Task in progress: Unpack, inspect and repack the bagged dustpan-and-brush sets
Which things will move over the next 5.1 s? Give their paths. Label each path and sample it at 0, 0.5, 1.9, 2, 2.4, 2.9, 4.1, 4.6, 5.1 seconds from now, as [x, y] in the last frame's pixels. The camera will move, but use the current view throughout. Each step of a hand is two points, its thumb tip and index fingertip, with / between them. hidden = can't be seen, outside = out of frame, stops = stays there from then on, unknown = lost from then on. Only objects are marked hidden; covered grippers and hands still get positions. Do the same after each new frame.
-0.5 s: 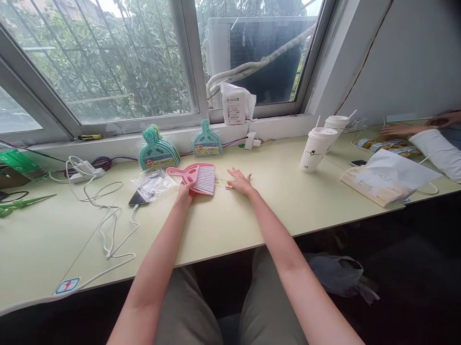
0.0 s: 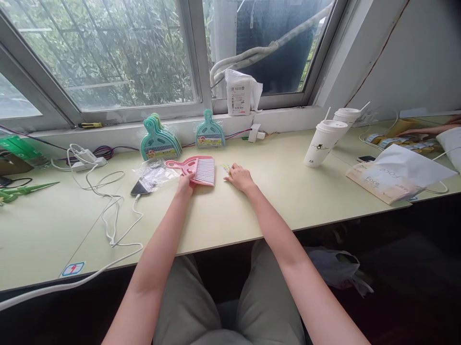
pink dustpan-and-brush set: [198, 171] [201, 170] [215, 167] [216, 168] [220, 171] [220, 170] [211, 160] stops
colorful paper label card: [227, 172] [235, 169] [213, 167] [215, 169] [222, 168] [222, 170] [213, 162] [208, 161] [203, 165]
clear plastic bag: [156, 174] [156, 174] [151, 175] [161, 170] [175, 174] [177, 170] [191, 151] [195, 146] [200, 148]
left hand: [197, 173]/[192, 167] [199, 173]/[195, 168] [188, 173]/[182, 172] [188, 175]/[186, 177] [186, 177]/[188, 177] [180, 170]/[183, 171] [198, 166]/[192, 156] [196, 163]/[192, 153] [198, 164]/[201, 158]
right hand: [224, 176]/[227, 175] [234, 165]/[234, 166] [224, 169]/[224, 166] [225, 170]/[225, 167] [230, 172]/[229, 168] [229, 172]/[229, 168] [221, 164]/[222, 163] stops

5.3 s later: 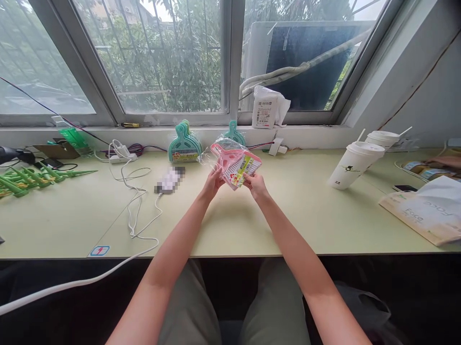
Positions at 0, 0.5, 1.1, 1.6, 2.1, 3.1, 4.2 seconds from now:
pink dustpan-and-brush set: [236, 165] [236, 163] [236, 164] [238, 162] [241, 162] [239, 160] [227, 171]
colorful paper label card: [242, 170] [244, 168] [245, 168] [244, 176] [245, 179] [244, 170] [232, 175]
clear plastic bag: [226, 156] [231, 154] [233, 156] [236, 161] [241, 162] [239, 160] [226, 171]
left hand: [223, 168]/[224, 160] [228, 170]/[228, 161] [227, 165]/[228, 160] [237, 174]/[235, 164] [236, 180]/[235, 167] [234, 173]/[236, 165] [222, 177]/[224, 172]
right hand: [242, 172]/[244, 170] [243, 170]/[246, 167] [244, 170]/[246, 167] [244, 174]/[245, 170] [255, 167]/[257, 166] [248, 170]/[252, 166] [248, 176]/[246, 172]

